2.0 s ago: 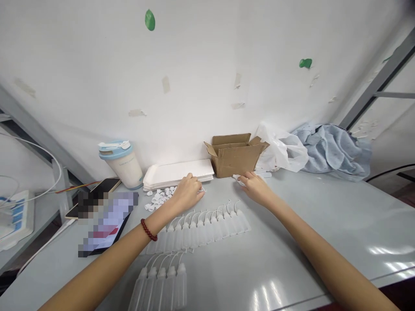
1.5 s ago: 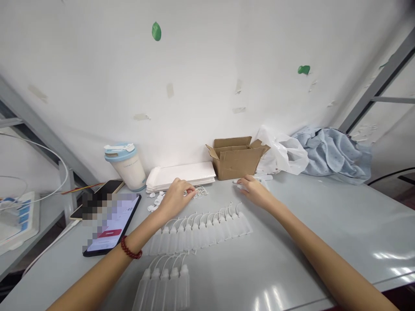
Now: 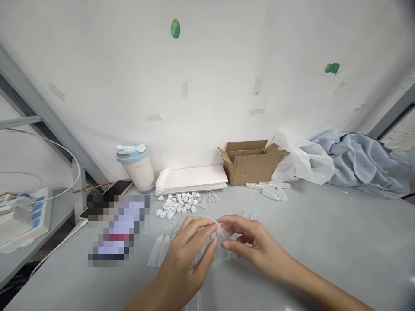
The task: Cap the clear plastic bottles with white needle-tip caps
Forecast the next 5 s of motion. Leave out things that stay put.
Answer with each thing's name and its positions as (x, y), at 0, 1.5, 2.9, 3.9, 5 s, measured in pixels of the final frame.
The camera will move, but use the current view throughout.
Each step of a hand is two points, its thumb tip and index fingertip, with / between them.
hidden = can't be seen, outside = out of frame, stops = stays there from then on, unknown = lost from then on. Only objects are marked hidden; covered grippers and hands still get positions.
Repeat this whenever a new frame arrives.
clear plastic bottle: (224, 238) (227, 240) outside stops
white needle-tip cap: (217, 227) (221, 229) hidden (207, 287) (207, 287)
clear plastic bottle: hidden hidden (255, 187) (253, 184) (226, 225)
white needle-tip cap: hidden hidden hidden (202, 204) (213, 223)
left hand: (212, 240)/(226, 228) (211, 239)/(218, 237) outside/(212, 295) (200, 205)/(201, 210) (213, 222)/(213, 236)
right hand: (224, 243)/(216, 225) (222, 244)/(223, 232) (229, 236)/(231, 233) (261, 190)/(252, 185) (232, 229)/(220, 218)

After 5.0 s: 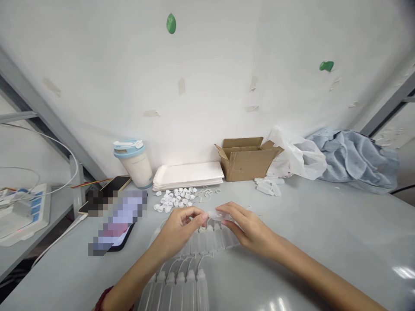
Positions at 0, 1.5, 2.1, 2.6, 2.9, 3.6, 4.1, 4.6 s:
clear plastic bottle: (219, 216) (220, 220) (220, 229) (222, 239) (217, 289) (211, 300) (213, 293) (213, 293)
white needle-tip cap: (207, 216) (200, 212) (216, 214) (218, 224) (215, 265) (212, 269) (210, 272) (210, 272)
left hand: (208, 214)/(208, 228) (198, 214)/(205, 228) (217, 235)/(218, 215) (218, 247)/(223, 230) (212, 293)/(221, 271) (216, 304)/(214, 277) (196, 205)/(204, 207) (201, 201)/(204, 206)
right hand: (226, 221)/(215, 211) (222, 223)/(213, 214) (221, 220)/(215, 216) (221, 230)/(215, 231) (233, 230)/(226, 242) (231, 233)/(223, 244) (247, 198)/(241, 204) (269, 188)/(263, 184)

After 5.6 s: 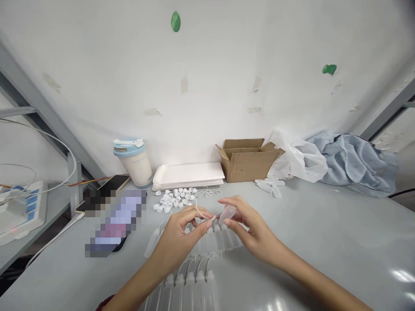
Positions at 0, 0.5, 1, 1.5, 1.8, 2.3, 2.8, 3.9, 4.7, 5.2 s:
clear plastic bottle: (227, 214) (225, 220) (223, 230) (220, 230) (222, 231) (224, 281) (227, 302) (223, 294) stops
white needle-tip cap: (211, 219) (213, 221) (214, 225) (216, 222) (220, 218) hidden hidden (221, 273) stops
clear plastic bottle: hidden hidden hidden hidden hidden hidden hidden hidden (277, 189) (262, 199)
left hand: (211, 221)/(214, 223) (213, 223)/(212, 225) (214, 227)/(215, 223) (210, 222)/(213, 219) (216, 239)/(223, 223) (222, 285)/(227, 261) outside/(226, 279) (199, 203)/(202, 202) (219, 194)/(219, 197) (194, 205)/(193, 204)
right hand: (227, 219)/(218, 205) (219, 221)/(222, 219) (217, 237)/(216, 220) (219, 236)/(212, 217) (217, 229)/(216, 221) (229, 277)/(235, 276) (241, 306)/(256, 309) (264, 196)/(263, 202) (275, 190)/(279, 187) unknown

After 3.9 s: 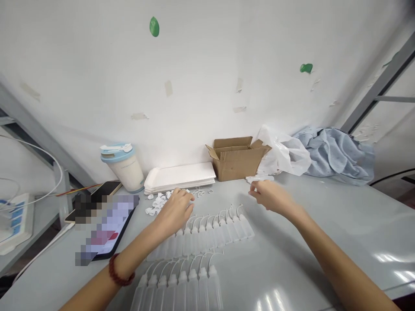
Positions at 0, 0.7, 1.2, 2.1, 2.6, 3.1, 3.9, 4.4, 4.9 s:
clear plastic bottle: hidden (267, 185) (252, 195) (211, 223) (211, 218) (210, 223) (209, 230) (228, 275) (229, 291)
white needle-tip cap: hidden hidden (185, 201) (203, 220) (207, 210) (207, 214) (208, 213) hidden hidden
left hand: (190, 204)/(194, 203) (210, 193)/(210, 197) (184, 206)/(184, 205) (199, 221)/(204, 221) (200, 230)/(211, 211) (200, 231)/(214, 219) (207, 240)/(211, 215) (228, 287)/(229, 262) (238, 307)/(224, 277)
right hand: (253, 193)/(252, 198) (265, 186)/(268, 183) unknown

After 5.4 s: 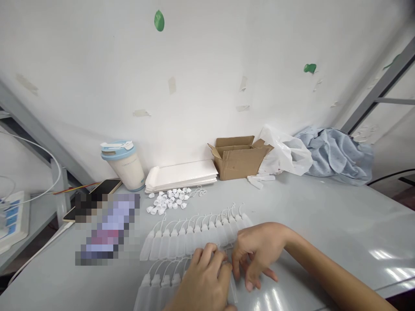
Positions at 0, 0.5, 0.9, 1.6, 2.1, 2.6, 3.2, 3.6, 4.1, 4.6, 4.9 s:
clear plastic bottle: hidden hidden (255, 182) (256, 179) (256, 181) (251, 184) (215, 217) (212, 219) (213, 223) (216, 231) (213, 232)
white needle-tip cap: hidden hidden hidden hidden hidden (190, 192) (205, 212) (205, 215) (209, 214) (208, 224) (209, 223)
left hand: (237, 303)/(229, 273) (233, 308)/(227, 273) (240, 309)/(228, 272) (192, 199)/(196, 204) (210, 192)/(209, 188) (193, 191)/(193, 197) (198, 212)/(200, 213) (200, 222)/(208, 220) (202, 224)/(212, 218) (208, 223)/(208, 229) (209, 225)/(218, 228)
right hand: (249, 301)/(246, 288) (249, 304)/(245, 289) (250, 297)/(240, 285) (256, 182)/(251, 183) (257, 182)/(254, 178) (251, 188)/(249, 184) (220, 221)/(213, 208) (218, 226)/(210, 210) (217, 228)/(210, 212) (216, 236)/(209, 224) (215, 237)/(207, 217)

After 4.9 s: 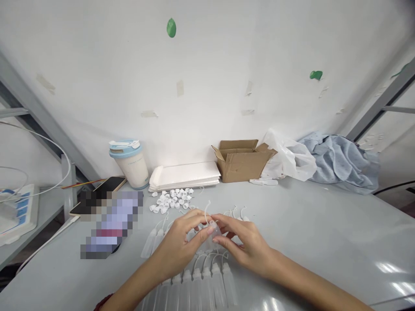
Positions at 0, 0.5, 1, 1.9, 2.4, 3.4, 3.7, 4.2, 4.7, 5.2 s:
clear plastic bottle: (215, 232) (219, 232) (244, 282) (242, 287) (239, 281) stops
white needle-tip cap: (211, 224) (217, 218) hidden hidden (233, 262) stops
clear plastic bottle: hidden hidden hidden (258, 181) (256, 181) (253, 186) (223, 213) (222, 223) (221, 227) (219, 226)
white needle-tip cap: hidden hidden hidden hidden hidden (191, 201) (205, 216) (210, 221) stops
left hand: (211, 225)/(219, 229) (216, 243)/(222, 221) outside/(248, 274) (241, 299)/(236, 273) (186, 212)/(198, 211) (190, 201)/(190, 200) (205, 213)/(203, 211) (211, 219)/(211, 219) (213, 220)/(215, 228) (212, 224)/(215, 230)
right hand: (217, 238)/(209, 217) (214, 229)/(217, 224) (255, 277)/(254, 275) (253, 276)/(255, 284) (257, 180)/(250, 180) (249, 189)/(243, 184) (224, 216)/(216, 208) (222, 228)/(211, 218) (219, 234)/(210, 223) (215, 231)/(211, 224)

